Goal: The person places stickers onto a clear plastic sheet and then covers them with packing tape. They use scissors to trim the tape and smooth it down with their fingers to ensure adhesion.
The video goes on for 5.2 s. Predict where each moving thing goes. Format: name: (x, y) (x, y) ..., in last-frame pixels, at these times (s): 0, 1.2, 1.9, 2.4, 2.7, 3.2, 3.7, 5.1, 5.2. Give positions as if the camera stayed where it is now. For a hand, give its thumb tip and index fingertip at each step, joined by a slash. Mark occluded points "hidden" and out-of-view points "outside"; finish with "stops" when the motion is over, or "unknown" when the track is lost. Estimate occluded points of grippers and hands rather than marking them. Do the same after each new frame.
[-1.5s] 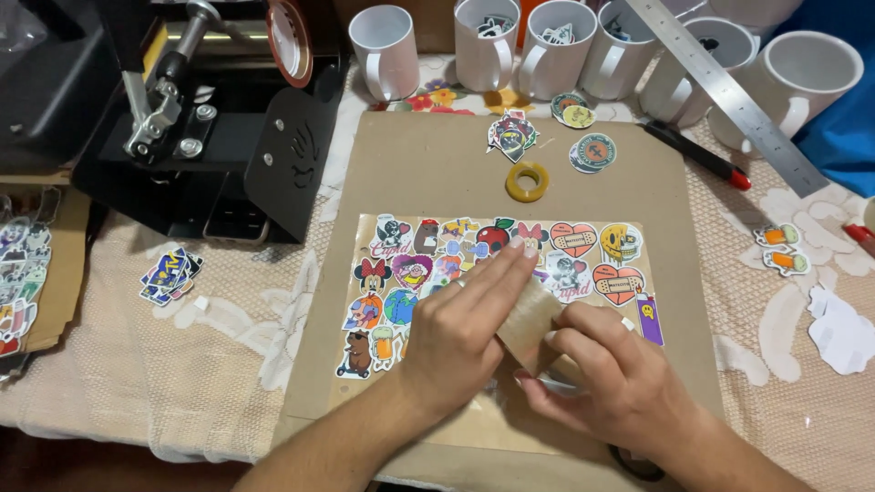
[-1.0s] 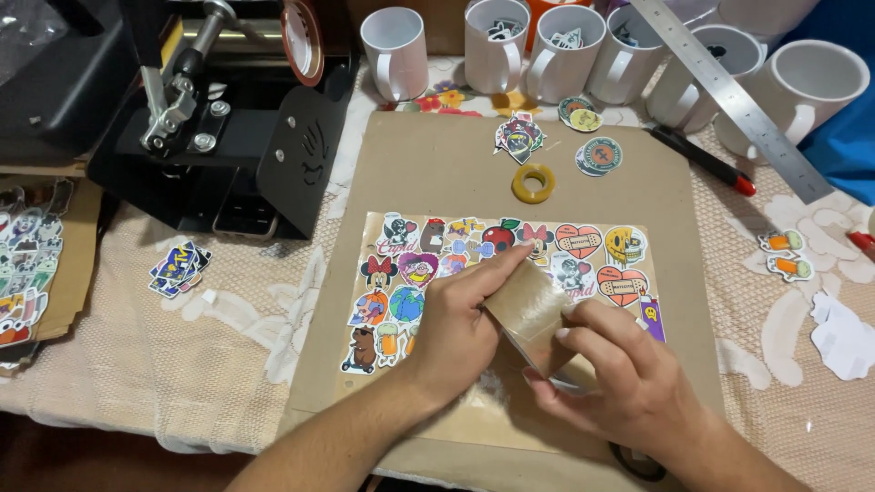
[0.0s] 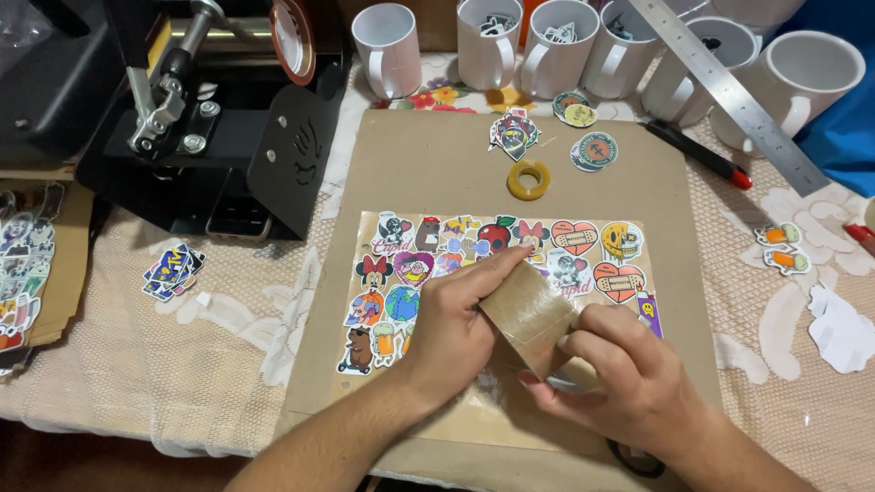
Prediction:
wide roll of packing tape: (533, 321) (564, 328) (545, 300) (546, 289) (545, 289) (557, 285) (517, 293) (559, 286) (553, 287)
left hand: (497, 295)/(527, 246) (514, 374)/(549, 271) (545, 357)/(545, 251) (559, 338)/(547, 268) (563, 333)/(536, 261) (561, 337)/(544, 267) (499, 259)/(516, 228) (534, 300)/(550, 276) (537, 284)/(547, 285)
right hand: (531, 371)/(572, 341) (565, 378)/(657, 365) (585, 336)/(580, 323) (570, 319)/(603, 322) (586, 309)/(608, 306) (602, 308)/(616, 279) (570, 382)/(564, 287) (535, 341)/(547, 326) (530, 338)/(542, 327)

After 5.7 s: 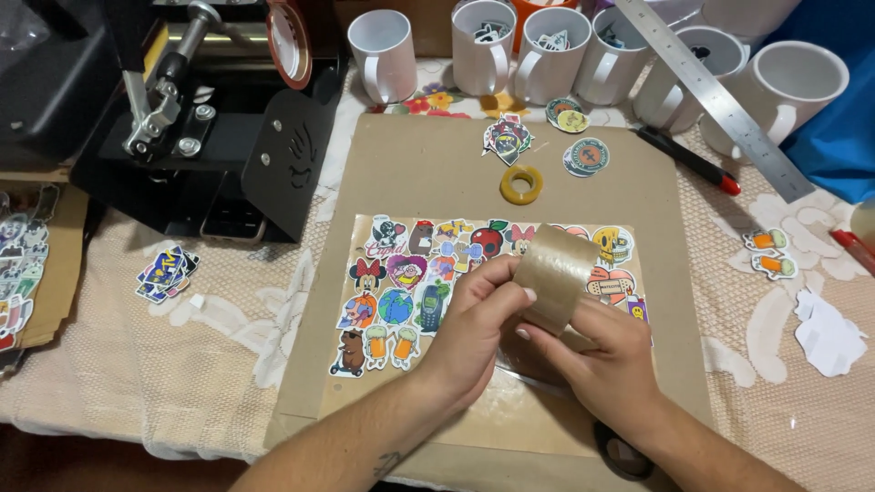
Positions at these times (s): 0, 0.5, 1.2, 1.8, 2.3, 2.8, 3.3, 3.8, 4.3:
wide roll of packing tape: (552, 279) (554, 260) (547, 226) (555, 221) (556, 223) (555, 226) stops
left hand: (530, 294)/(539, 291) (549, 287)/(549, 298) (538, 273)/(555, 259) (545, 254)/(555, 237) (547, 266)/(559, 232) (541, 248)/(543, 217) (544, 255)/(546, 219) (523, 257)/(534, 208) (526, 252)/(530, 211)
right hand: (525, 329)/(534, 319) (578, 302)/(547, 264) (557, 270)/(543, 251) (564, 261)/(546, 245) (560, 268)/(546, 244) (560, 254)/(549, 224) (562, 260)/(552, 225) stops

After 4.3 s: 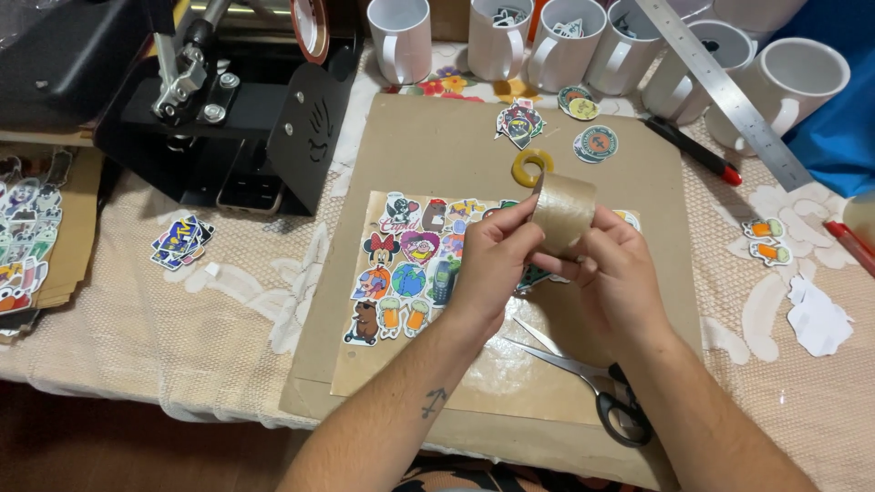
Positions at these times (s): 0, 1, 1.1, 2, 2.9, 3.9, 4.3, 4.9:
wide roll of packing tape: (563, 213) (569, 184) (563, 193) (552, 202) (560, 196) (548, 202) stops
left hand: (536, 232)/(540, 193) (537, 243)/(556, 220) (526, 243)/(540, 211) (518, 214)/(528, 199) (558, 229)/(551, 201) (537, 230)/(544, 202) (535, 223)/(542, 200) (540, 230)/(547, 211)
right hand: (571, 243)/(557, 208) (575, 220)/(561, 200) (553, 233)/(543, 223) (542, 259)/(539, 274) (533, 252)/(532, 264) (529, 251)/(523, 233) (536, 250)/(526, 232) (539, 248)/(529, 229)

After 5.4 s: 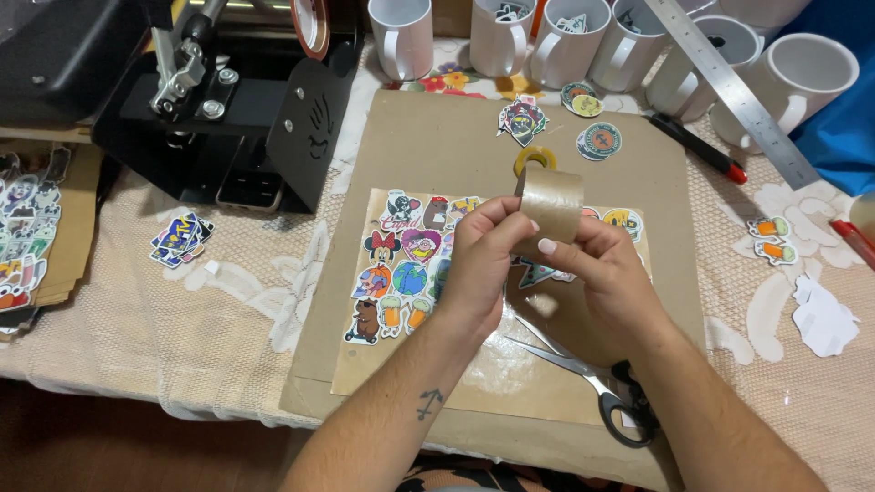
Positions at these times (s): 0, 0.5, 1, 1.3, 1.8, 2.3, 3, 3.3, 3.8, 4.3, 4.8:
left hand: (534, 229)/(541, 212) (541, 225)/(547, 208) (535, 221)/(536, 212) (532, 221)/(530, 217) (531, 219)/(536, 211) (527, 213)/(535, 208) stops

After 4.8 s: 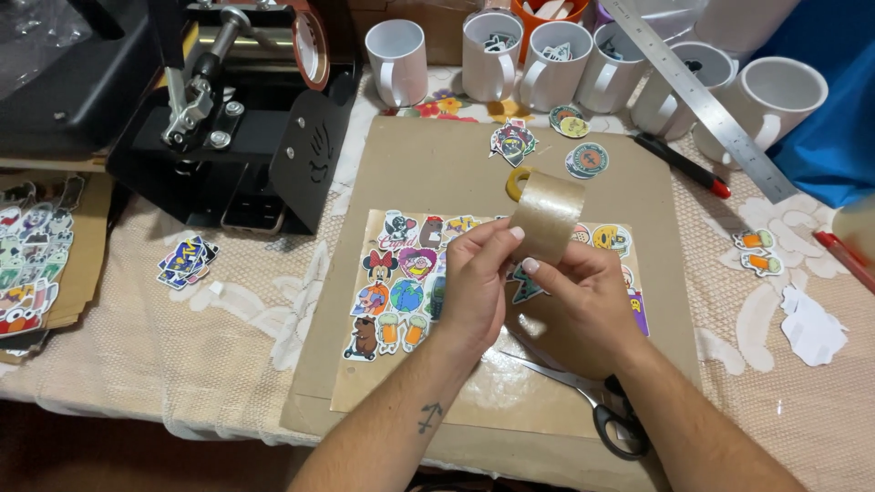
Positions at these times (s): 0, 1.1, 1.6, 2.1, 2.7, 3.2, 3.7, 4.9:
wide roll of packing tape: (547, 217) (530, 303) (524, 314) (525, 319) (524, 336) stops
left hand: (519, 231)/(527, 217) (515, 331)/(527, 257) (509, 341)/(513, 266) (510, 353)/(517, 276) (513, 368)/(529, 289) (513, 362)/(525, 290) (512, 372)/(528, 292) (515, 374)/(532, 298)
right hand: (518, 262)/(512, 258) (562, 320)/(557, 314) (556, 330)/(551, 304) (531, 368)/(555, 339) (536, 386)/(547, 369) (536, 380)/(554, 362) (538, 391)/(546, 373) (537, 392)/(548, 382)

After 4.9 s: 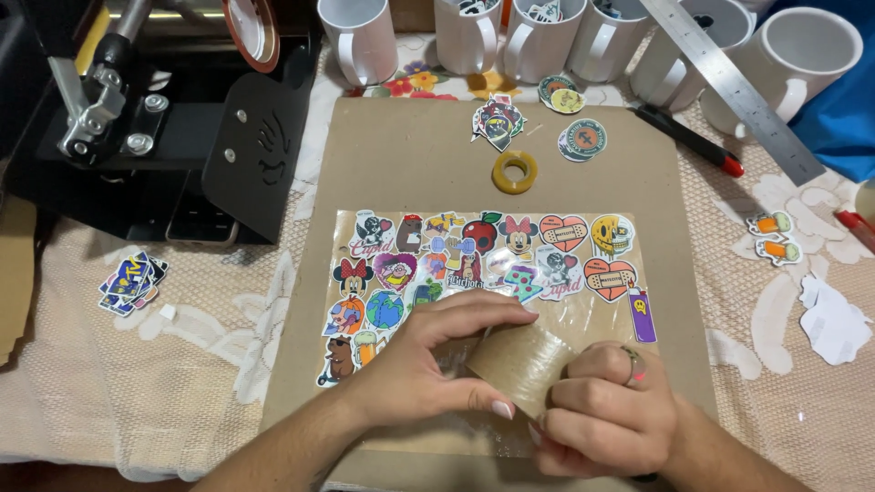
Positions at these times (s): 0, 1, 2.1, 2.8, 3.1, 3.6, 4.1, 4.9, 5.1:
wide roll of packing tape: (521, 365) (522, 374) (523, 374) (486, 294) (489, 294) (531, 321) (554, 290) stops
left hand: (512, 413)/(528, 317) (517, 420)/(535, 327) (518, 418)/(536, 326) (505, 354)/(468, 295) (505, 345)/(482, 293) (492, 347)/(488, 257) (470, 304)/(480, 289) (467, 300)/(469, 305) (462, 310)/(468, 309)
right hand: (537, 432)/(550, 416) (542, 431)/(550, 419) (543, 432)/(565, 429) (533, 343)/(544, 343) (535, 342)/(550, 344) (557, 362)/(544, 352) (509, 338)/(558, 369) (506, 343)/(514, 327) (503, 339)/(522, 324)

